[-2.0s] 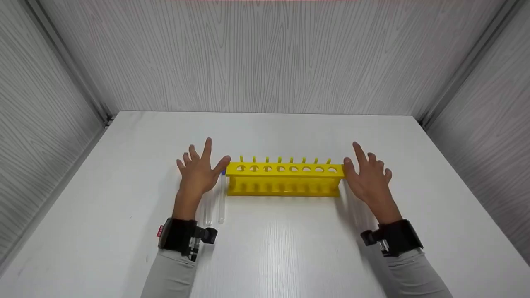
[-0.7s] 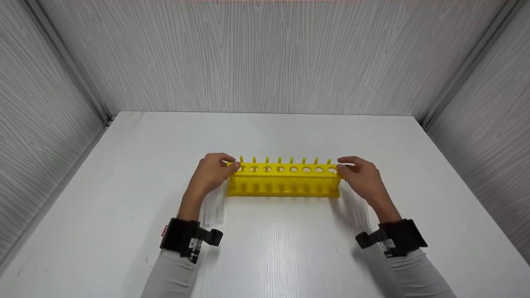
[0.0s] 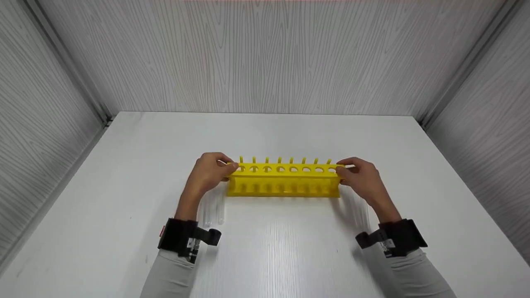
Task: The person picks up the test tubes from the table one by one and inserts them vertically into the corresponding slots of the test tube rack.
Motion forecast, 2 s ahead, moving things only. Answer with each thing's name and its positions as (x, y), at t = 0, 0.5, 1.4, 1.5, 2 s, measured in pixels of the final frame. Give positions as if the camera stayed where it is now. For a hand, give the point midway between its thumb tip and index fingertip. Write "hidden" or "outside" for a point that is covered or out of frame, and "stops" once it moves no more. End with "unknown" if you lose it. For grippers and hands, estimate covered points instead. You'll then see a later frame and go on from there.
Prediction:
right hand: (333, 162) (333, 162) (334, 161) (337, 159) (356, 158)

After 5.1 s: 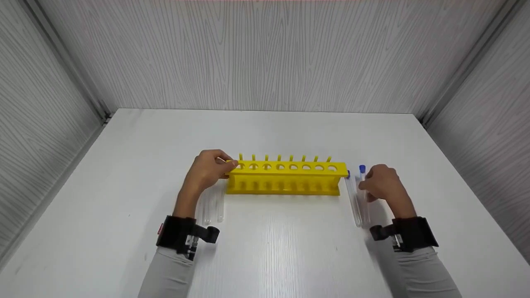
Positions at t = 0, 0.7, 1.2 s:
clear test tube with blue cap: (364, 196) (356, 187) (352, 184)
right hand: (359, 179) (350, 171) (347, 167)

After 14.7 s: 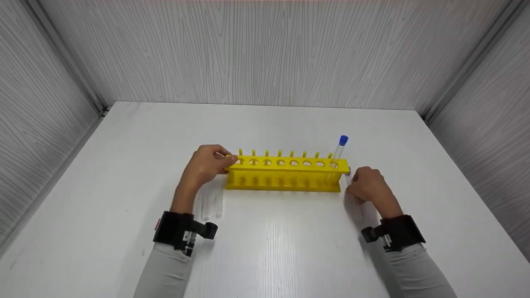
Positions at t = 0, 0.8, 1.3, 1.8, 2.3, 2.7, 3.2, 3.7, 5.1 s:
clear test tube with blue cap: (354, 197) (354, 197) (355, 195) (356, 192) (357, 188) (357, 185) (358, 180) (358, 175) (348, 164)
right hand: (349, 183) (348, 183) (349, 180) (349, 179) (350, 175) (351, 172) (352, 166) (353, 161) (346, 154)

